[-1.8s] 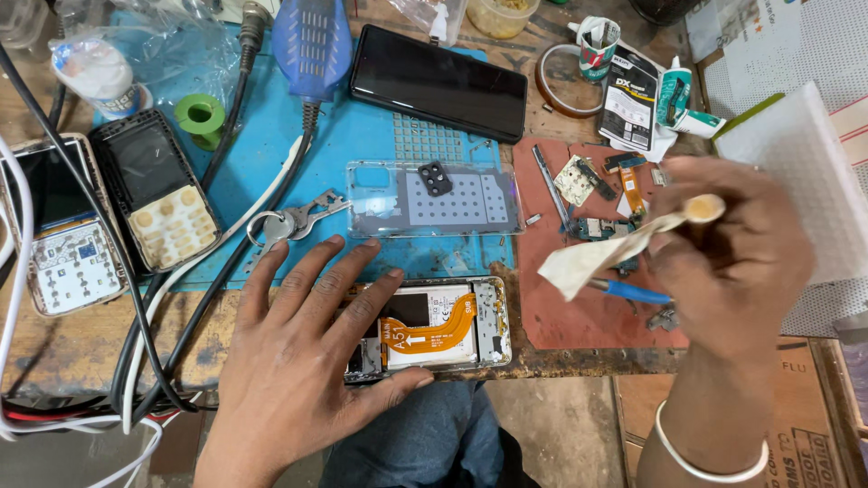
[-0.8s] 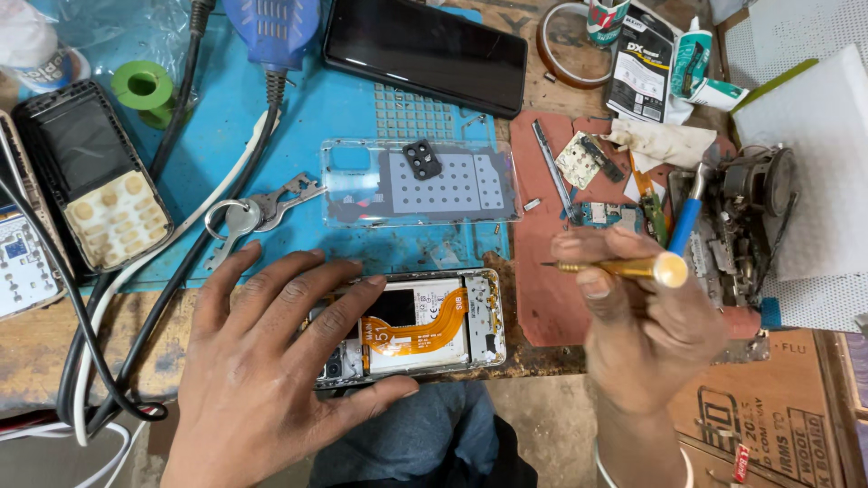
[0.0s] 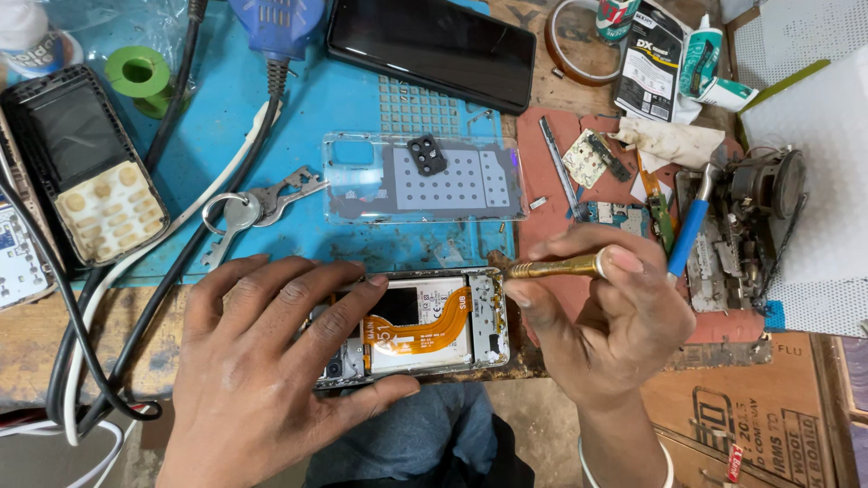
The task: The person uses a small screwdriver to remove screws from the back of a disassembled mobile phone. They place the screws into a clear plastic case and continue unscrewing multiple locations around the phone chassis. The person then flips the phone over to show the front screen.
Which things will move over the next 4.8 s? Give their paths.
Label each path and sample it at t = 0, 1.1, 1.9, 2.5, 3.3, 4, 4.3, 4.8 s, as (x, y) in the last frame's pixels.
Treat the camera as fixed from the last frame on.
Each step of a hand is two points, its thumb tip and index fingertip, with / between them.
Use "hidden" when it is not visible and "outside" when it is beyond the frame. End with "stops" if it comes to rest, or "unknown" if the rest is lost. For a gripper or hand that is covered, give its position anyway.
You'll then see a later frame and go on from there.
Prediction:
gold precision screwdriver: (553, 267) (578, 258) (569, 260) (572, 278) (564, 283) (568, 282) (562, 289) (566, 289)
left hand: (412, 385)/(373, 281) (403, 382)/(337, 323) (402, 382)/(340, 325) stops
right hand: (531, 281)/(609, 245) (553, 276)/(645, 246) (532, 269)/(639, 232) (536, 295)/(640, 261) (530, 300)/(624, 254) (534, 294)/(639, 256) (531, 301)/(630, 247) (525, 309)/(633, 252)

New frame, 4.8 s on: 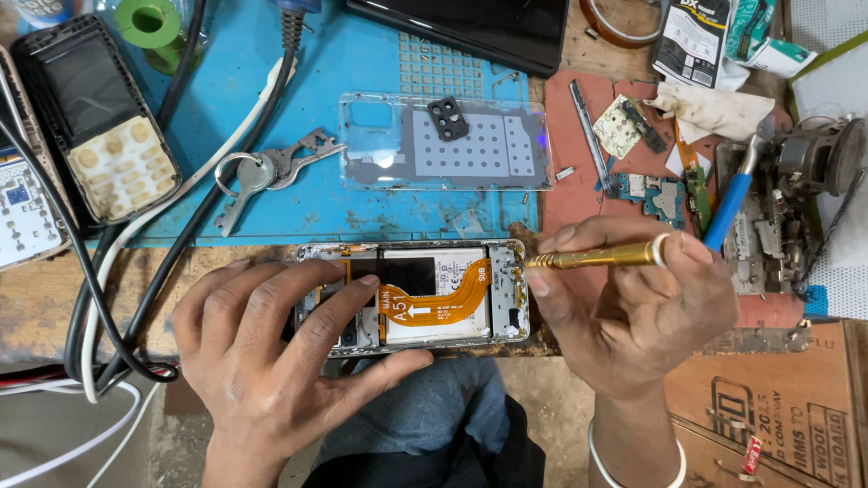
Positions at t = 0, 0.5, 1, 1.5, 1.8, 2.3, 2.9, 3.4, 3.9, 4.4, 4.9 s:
gold precision screwdriver: (597, 256) (605, 260) (624, 249) (681, 233) (689, 244) (700, 243) (680, 239) (644, 246) (674, 236) (651, 243) (641, 266)
opened smartphone with orange ribbon cable: (414, 297) (414, 297) (414, 297) (414, 297) (414, 297) (414, 297) (414, 297) (414, 297) (464, 279) (455, 281) (454, 285)
left hand: (423, 349)/(358, 291) (448, 433)/(342, 334) (704, 338)/(691, 271) outside/(832, 242) (769, 317)/(729, 263) (702, 343)/(674, 288) (685, 324)/(648, 273) (481, 383)/(411, 309) (445, 296)/(415, 266) (481, 329)/(417, 276) (478, 324)/(416, 276)
right hand: (550, 277)/(678, 215) (567, 276)/(679, 230) (597, 280)/(663, 227) (630, 277)/(639, 246) (623, 251)/(648, 234) (610, 257)/(666, 222) (606, 242)/(717, 191) (587, 263)/(728, 208) (611, 256)/(756, 230) (596, 263)/(727, 225) (606, 274)/(724, 239)

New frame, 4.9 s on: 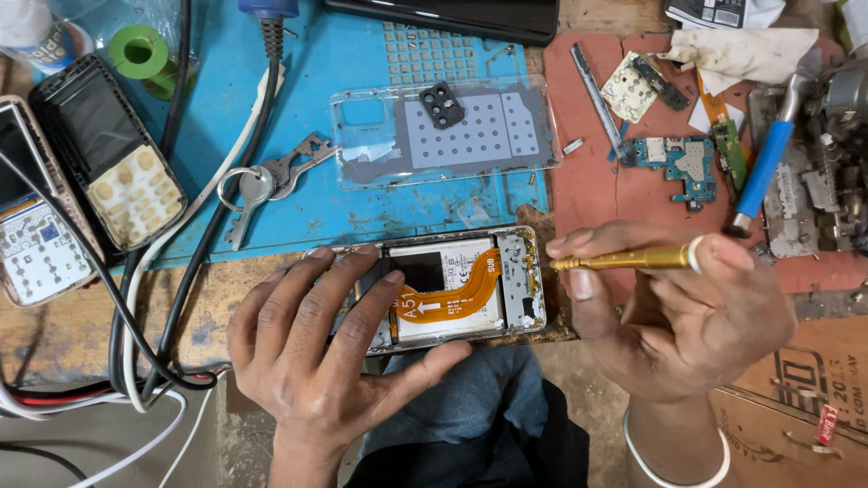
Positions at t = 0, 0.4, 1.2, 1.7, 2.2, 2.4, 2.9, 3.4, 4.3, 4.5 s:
gold precision screwdriver: (627, 258) (627, 250) (629, 253) (654, 124) (702, 224) (714, 320) (759, 307) (737, 220) (841, 349) (840, 358)
small silver magnet: (572, 145) (572, 145) (572, 145) (572, 145) (614, 219) (619, 239) (633, 297) (586, 293) (674, 382) (669, 380)
left hand: (461, 331)/(390, 286) (459, 331)/(389, 286) (462, 333)/(390, 286) (462, 343)/(391, 292) (507, 330)/(481, 320) (622, 331)/(616, 295) (625, 334)/(610, 290) (576, 318)/(564, 288) (634, 379)/(652, 371) (631, 379)/(652, 377)
right hand: (596, 267)/(714, 222) (587, 260)/(708, 209) (579, 273)/(728, 233) (618, 151)/(754, 7) (643, 228)/(824, 129) (655, 291)/(784, 208) (662, 288)/(813, 216) (686, 211)/(723, 178) outside/(803, 363) (866, 383)/(798, 368)

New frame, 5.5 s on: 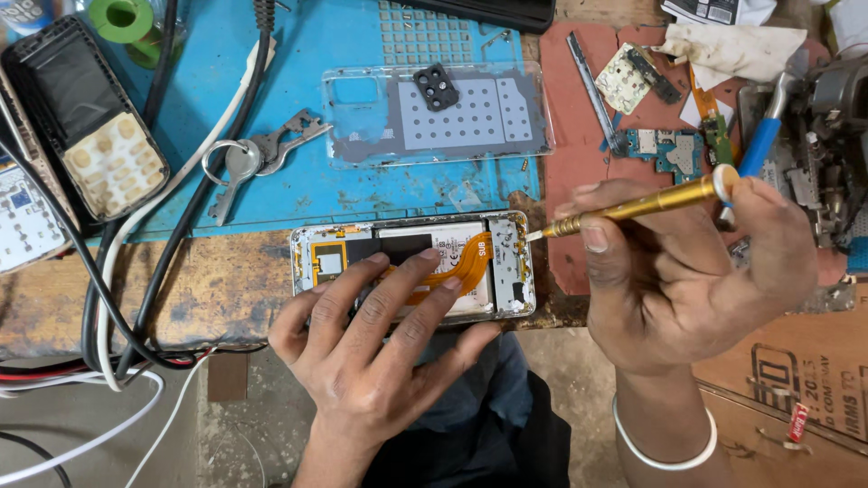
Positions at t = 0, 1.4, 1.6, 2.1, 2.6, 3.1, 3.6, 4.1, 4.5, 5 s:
gold precision screwdriver: (635, 207) (623, 189) (614, 187) (636, 184) (594, 256) (577, 247) (567, 252) (579, 252) (569, 246) (613, 268)
small silver magnet: (534, 236) (526, 215) (522, 216) (529, 220) (519, 235) (509, 252) (498, 268) (498, 270) (498, 271) (510, 285)
right hand: (602, 211)/(665, 177) (601, 200)/(714, 166) (582, 197)/(695, 165) (581, 208)/(701, 158) (556, 264)/(642, 225) (550, 252)/(620, 199) (557, 256)/(638, 208) (558, 264)/(629, 203) (531, 264)/(612, 193) (577, 273)/(692, 248)

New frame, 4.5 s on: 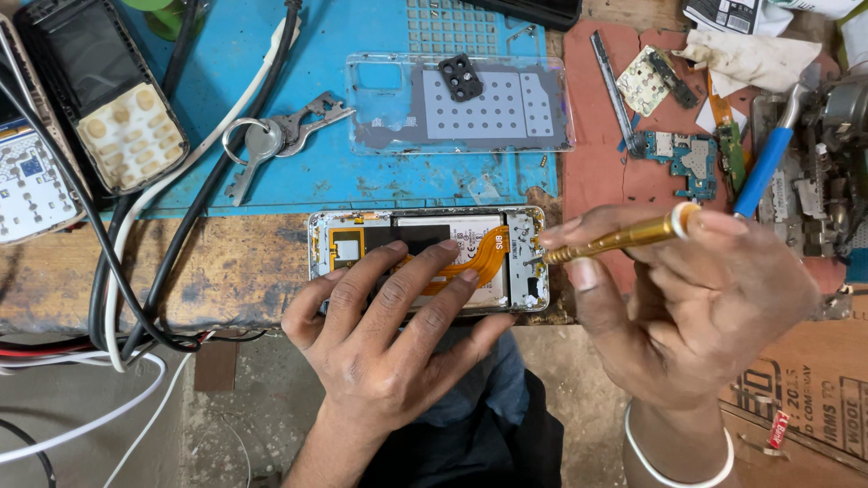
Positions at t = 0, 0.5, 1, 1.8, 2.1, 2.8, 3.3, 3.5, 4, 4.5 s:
gold precision screwdriver: (613, 240) (652, 264) (682, 251) (667, 234) (664, 235) (670, 199) (656, 227) (652, 238) (669, 250) (690, 233)
small silver magnet: (534, 263) (541, 278) (551, 261) (555, 251) (555, 259) (557, 217) (545, 246) (545, 245) (546, 253) (574, 233)
clear phone back cover with grey panel: (460, 103) (460, 103) (460, 103) (466, 92) (465, 101) (475, 90) stops
black camera lens cover: (460, 77) (460, 77) (460, 77) (468, 69) (468, 78) (482, 61) stops
left hand: (501, 314)/(460, 287) (503, 313)/(459, 287) (480, 302)/(478, 289) (425, 128)/(429, 128) (451, 168)/(436, 170) (487, 158)/(477, 167) (452, 95)/(474, 100) (437, 169)/(465, 148) (509, 272)/(508, 244) (451, 96)/(467, 90)
right hand: (567, 258)/(670, 187) (608, 269)/(742, 245) (624, 269)/(785, 250) (626, 252)/(772, 238) (631, 253)/(771, 235) (654, 203)/(772, 192) (634, 227)/(759, 220) (626, 238)/(753, 238) (640, 247)/(764, 267) (663, 241)/(798, 244)

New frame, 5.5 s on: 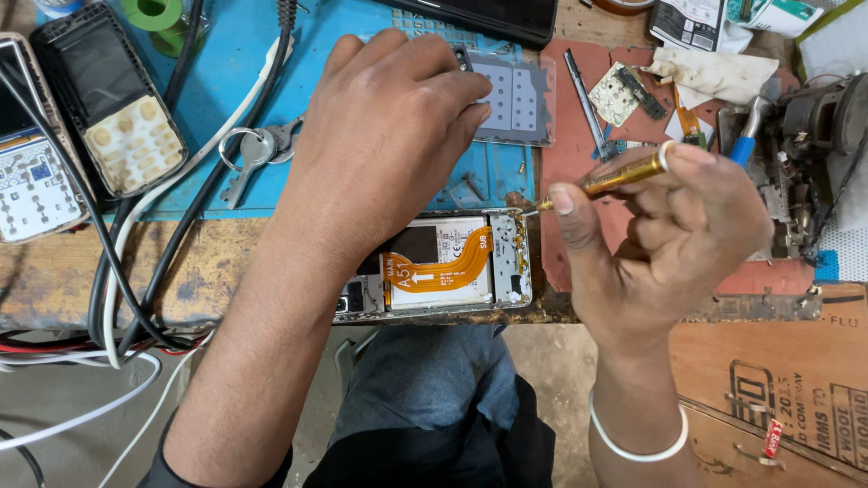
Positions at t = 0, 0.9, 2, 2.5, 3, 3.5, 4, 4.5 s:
gold precision screwdriver: (604, 183) (614, 179) (665, 201) (622, 209) (603, 214) (603, 207) stops
small silver magnet: (530, 211) (528, 204) (553, 222) (534, 235) (526, 237) (524, 231) stops
left hand: (479, 116)/(476, 95) (490, 126)/(478, 111) (488, 122)/(473, 119) (446, 83)/(442, 77) (467, 97)/(464, 79) (474, 104)/(465, 81) (470, 106)/(468, 84) (475, 108)/(471, 87)
right hand: (583, 194)/(702, 172) (576, 200)/(698, 167) (588, 219)/(722, 183) (580, 220)/(700, 195) (565, 219)/(687, 171) (563, 227)/(678, 184) (572, 213)/(686, 193) (575, 215)/(683, 196)

